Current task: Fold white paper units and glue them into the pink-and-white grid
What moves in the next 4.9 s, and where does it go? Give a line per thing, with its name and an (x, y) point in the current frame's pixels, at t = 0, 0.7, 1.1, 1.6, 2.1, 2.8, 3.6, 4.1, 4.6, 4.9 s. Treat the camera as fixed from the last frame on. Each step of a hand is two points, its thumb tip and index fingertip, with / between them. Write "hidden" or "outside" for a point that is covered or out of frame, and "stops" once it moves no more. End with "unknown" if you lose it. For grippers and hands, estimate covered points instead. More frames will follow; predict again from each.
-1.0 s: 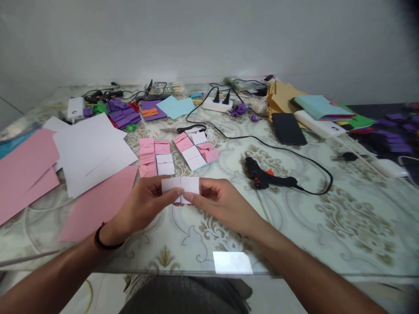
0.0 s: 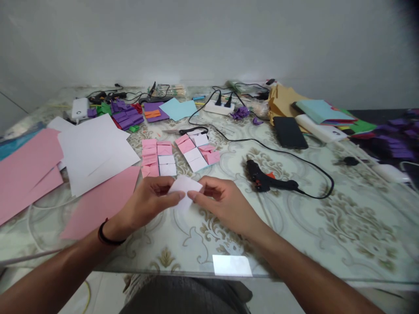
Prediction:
small folded white paper: (185, 192) (186, 198) (187, 203) (190, 205) (183, 186) (187, 189) (183, 191) (188, 190) (192, 187) (197, 185)
left hand: (188, 193)/(186, 199) (188, 195)/(182, 205) (187, 197)/(181, 209) (187, 200)/(191, 204) (168, 187)/(185, 196) (189, 198)/(190, 203) (185, 199)/(186, 205) (188, 200)/(194, 200) (185, 202)/(185, 204) (181, 185)/(178, 189)
right hand: (187, 191)/(200, 201) (189, 192)/(193, 198) (190, 195)/(192, 198) (193, 196)/(202, 204) (195, 189)/(199, 203) (192, 200)/(197, 204) (198, 197)/(202, 198) (188, 203)/(187, 205) (192, 200)/(183, 196) (196, 196)/(188, 192)

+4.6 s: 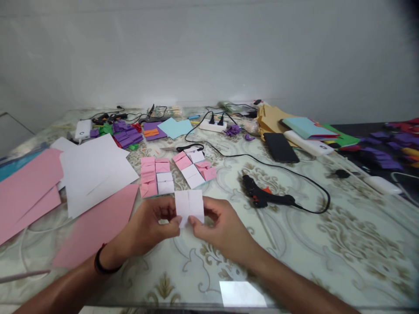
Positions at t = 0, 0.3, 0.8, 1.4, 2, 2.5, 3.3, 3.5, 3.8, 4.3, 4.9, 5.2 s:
small folded white paper: (190, 207) (195, 204) (189, 221) (178, 216) (189, 219) (181, 216) (195, 222) (189, 220) (186, 221) (175, 210) (192, 211) (193, 211)
left hand: (183, 222)/(183, 224) (178, 204)/(176, 208) (186, 217)/(185, 223) (177, 211)/(176, 216) (188, 219)/(190, 222) (178, 211)/(179, 218) (186, 224)/(181, 240) (181, 217)/(174, 230) (187, 221)/(189, 226) (175, 204)/(171, 213) (185, 224)/(187, 201) (183, 219)/(182, 207)
right hand: (190, 220)/(181, 216) (193, 215)/(186, 211) (188, 215)/(190, 217) (205, 212)/(207, 213) (195, 219)/(195, 223) (201, 214)/(201, 216) (195, 225)/(195, 225) (196, 218)/(199, 219) (193, 224)/(193, 223) (199, 213)/(200, 208) (200, 207)/(196, 205) (199, 209)/(197, 206)

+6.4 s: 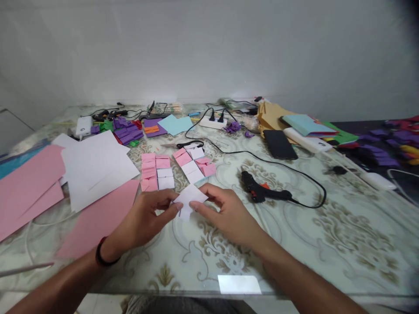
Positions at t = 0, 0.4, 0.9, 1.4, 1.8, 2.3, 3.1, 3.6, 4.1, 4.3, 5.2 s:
small folded white paper: (190, 200) (184, 204) (191, 194) (188, 195) (189, 195) (181, 201) (188, 200) (190, 207) (193, 211) stops
left hand: (180, 203)/(179, 211) (177, 197)/(178, 208) (174, 208)/(184, 191) (176, 206)/(181, 203) (179, 208)/(177, 206) (180, 213)/(178, 211) (176, 209)/(177, 209) (179, 210)/(181, 196) (174, 207)/(179, 196) (171, 209)/(177, 208) (171, 206)/(170, 202)
right hand: (191, 201)/(192, 205) (193, 212)/(182, 196) (194, 205)/(189, 198) (190, 210)/(187, 206) (194, 208)/(194, 207) (192, 209)/(190, 196) (195, 210)/(190, 202) (196, 204)/(187, 200) (193, 209)/(183, 207) (193, 209)/(182, 208) (190, 209)/(185, 202)

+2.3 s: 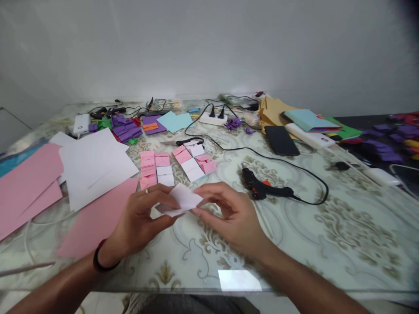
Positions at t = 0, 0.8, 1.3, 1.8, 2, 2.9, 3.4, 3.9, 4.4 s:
small folded white paper: (181, 200) (187, 198) (190, 206) (193, 210) (193, 211) (193, 209) (191, 205) (188, 206) (186, 211)
left hand: (180, 212)/(178, 209) (176, 208)/(176, 207) (179, 208)/(180, 194) (174, 206)/(178, 194) (170, 208)/(176, 206) (171, 204)/(170, 201) (181, 208)/(184, 205) (182, 211)/(188, 208) (178, 213)/(186, 211)
right hand: (192, 208)/(190, 194) (195, 208)/(190, 201) (196, 202)/(187, 199) (193, 208)/(182, 206) (193, 207)/(181, 206) (190, 208)/(185, 201) (188, 205)/(188, 206) (189, 206)/(190, 211) (192, 210)/(192, 213)

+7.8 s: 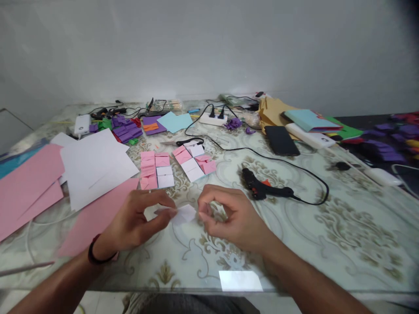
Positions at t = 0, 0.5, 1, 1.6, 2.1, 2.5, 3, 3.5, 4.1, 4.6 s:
small folded white paper: (181, 214) (189, 201) (188, 205) (185, 207) (190, 220) (187, 215) (188, 211) (191, 212) (192, 211) (188, 218)
left hand: (175, 210)/(176, 215) (169, 199)/(183, 191) (174, 204)/(183, 203) (179, 205)/(182, 208) (177, 213)/(184, 220) (176, 210)/(183, 217) (176, 207)/(182, 212) (175, 207)/(182, 214) (176, 207)/(182, 208) (176, 211)/(185, 216)
right hand: (199, 213)/(203, 219) (197, 198)/(192, 195) (192, 202)/(197, 211) (189, 207)/(187, 208) (193, 218)/(192, 222) (198, 215)/(194, 217) (194, 212)/(192, 216) (195, 210)/(195, 217) (198, 210)/(195, 215) (194, 215)/(193, 219)

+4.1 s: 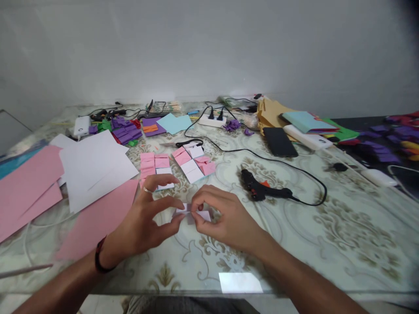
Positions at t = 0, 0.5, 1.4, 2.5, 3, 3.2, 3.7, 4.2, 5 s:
small folded white paper: (192, 213) (188, 220) (183, 208) (185, 210) (184, 208) (188, 211) (197, 208) (191, 206) (192, 205)
left hand: (176, 208)/(182, 210) (176, 212)/(185, 218) (175, 200)/(178, 205) (186, 219)/(182, 201) (185, 213)/(180, 201) (185, 217)/(183, 205) (178, 212)/(188, 205) (176, 210)/(182, 210) (176, 213)/(174, 216)
right hand: (197, 212)/(195, 217) (194, 216)/(193, 220) (190, 209)/(181, 214) (198, 207)/(193, 218) (183, 228)/(182, 205) (182, 220)/(188, 219) (199, 201)/(194, 208) (194, 208)/(188, 205) (191, 212)/(185, 207)

